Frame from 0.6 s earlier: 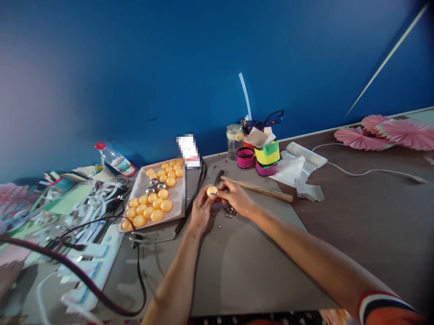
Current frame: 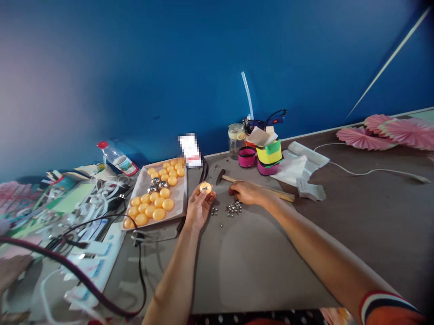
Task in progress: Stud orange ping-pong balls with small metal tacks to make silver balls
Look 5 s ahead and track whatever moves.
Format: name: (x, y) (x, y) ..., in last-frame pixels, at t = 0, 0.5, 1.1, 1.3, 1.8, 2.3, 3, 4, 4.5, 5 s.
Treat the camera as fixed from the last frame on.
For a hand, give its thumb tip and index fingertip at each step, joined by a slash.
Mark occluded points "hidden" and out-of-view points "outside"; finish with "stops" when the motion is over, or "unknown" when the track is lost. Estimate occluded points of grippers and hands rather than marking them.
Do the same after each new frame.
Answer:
orange ping-pong ball with tacks: (205, 189) (206, 189) (206, 189) (207, 189) (210, 191) (212, 191) (214, 191) (215, 191) (210, 190) (211, 190)
small metal tack: hidden (231, 192) (226, 187) (224, 186) (221, 186) (219, 188) (218, 192) (220, 189) stops
left hand: (206, 190)/(206, 184) (207, 191)/(207, 185) (206, 190)/(204, 181) (206, 191)/(205, 181) (210, 192)/(210, 184) (212, 193)/(211, 184) (215, 194)/(215, 188) (217, 194)/(216, 188) (210, 192)/(211, 186) (211, 192)/(211, 186)
right hand: (238, 195)/(230, 197) (235, 191)/(230, 193) (228, 187)/(224, 187) (227, 188)/(226, 187) (226, 187)/(223, 186) (222, 187)/(223, 186) (218, 191)/(220, 192) (221, 190)/(223, 187) stops

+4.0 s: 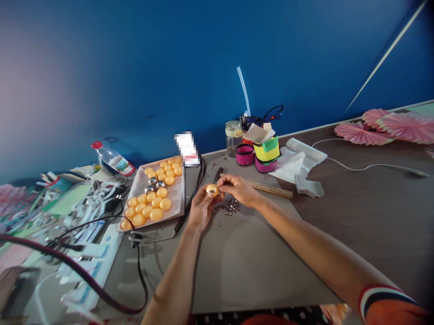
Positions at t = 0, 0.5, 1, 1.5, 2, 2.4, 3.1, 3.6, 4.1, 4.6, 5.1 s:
small metal tack: hidden hidden hidden hidden hidden hidden hidden (225, 194) (215, 190) stops
left hand: (213, 193)/(214, 186) (207, 192)/(208, 185) (208, 192)/(208, 185) (211, 193)/(210, 186) (212, 193)/(212, 186) (214, 195)/(213, 187) (206, 190)/(207, 183) stops
right hand: (218, 189)/(220, 186) (219, 189)/(219, 185) (220, 188)/(219, 185) (216, 190)/(219, 189) (216, 191)/(218, 190) (216, 194)/(219, 191) (237, 196)/(231, 195) (229, 196)/(226, 197) (216, 191)/(217, 191) (221, 192)/(222, 191) (218, 190)/(218, 190)

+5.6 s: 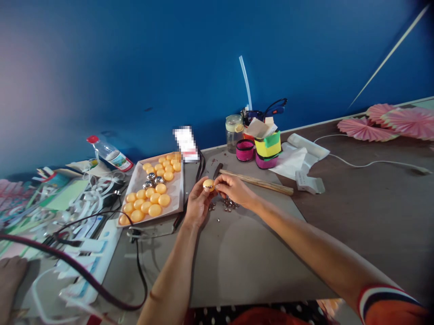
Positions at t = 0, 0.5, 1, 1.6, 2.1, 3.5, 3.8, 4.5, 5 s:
small metal tack: hidden hidden hidden hidden (224, 183) (214, 188) (214, 188) hidden hidden
right hand: (215, 186)/(216, 187) (217, 188)/(219, 187) (224, 188)/(222, 189) (243, 192)/(238, 193) (227, 186)/(225, 185) (217, 187)/(217, 189) (218, 189)/(219, 189) (239, 195)/(234, 195) (245, 196)/(240, 198)

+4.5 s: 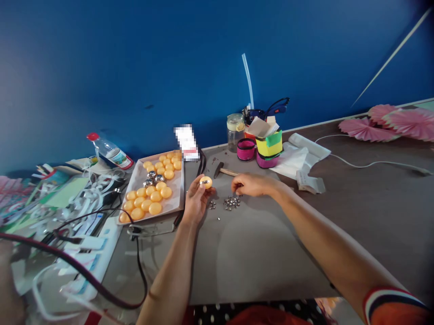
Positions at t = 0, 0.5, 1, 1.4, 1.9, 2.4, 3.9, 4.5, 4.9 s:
right hand: (240, 194)/(235, 194) (246, 195)/(240, 197) (223, 182)/(222, 181) (219, 185)/(219, 182) (216, 185)/(217, 185) (218, 186)/(219, 186) (224, 186)/(223, 185) (222, 181)/(224, 179) (219, 185)/(219, 183)

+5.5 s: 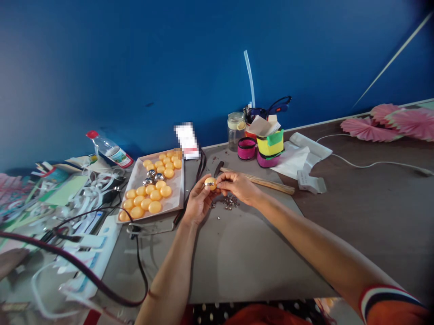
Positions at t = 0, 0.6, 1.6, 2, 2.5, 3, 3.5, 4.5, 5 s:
small metal tack: hidden hidden hidden (229, 185) (220, 178) (215, 184) (216, 185) hidden hidden
right hand: (217, 185)/(218, 185) (217, 186)/(220, 184) (240, 195)/(236, 197) (232, 186)/(230, 185) (221, 181)/(222, 181) (217, 185)/(217, 186) (218, 186)/(218, 188) (225, 188)/(223, 188) (236, 198)/(230, 201)

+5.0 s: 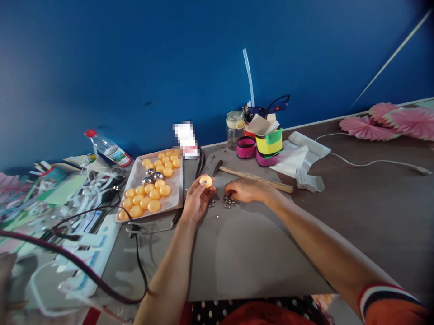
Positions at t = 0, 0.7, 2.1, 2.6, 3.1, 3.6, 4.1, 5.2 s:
small metal tack: hidden (226, 192) (215, 185) (215, 186) hidden hidden hidden hidden
left hand: (205, 183)/(207, 176) (205, 182)/(206, 176) (211, 187)/(211, 178) (214, 187)/(212, 178) (206, 183)/(207, 175) (206, 183)/(206, 174) (208, 184)/(208, 175) (211, 186)/(211, 176)
right hand: (235, 197)/(228, 200) (229, 192)/(226, 195) (217, 185)/(217, 185) (216, 186)/(218, 185) (231, 190)/(227, 187) (235, 193)/(232, 196) (221, 183)/(221, 183) (217, 185)/(216, 186)

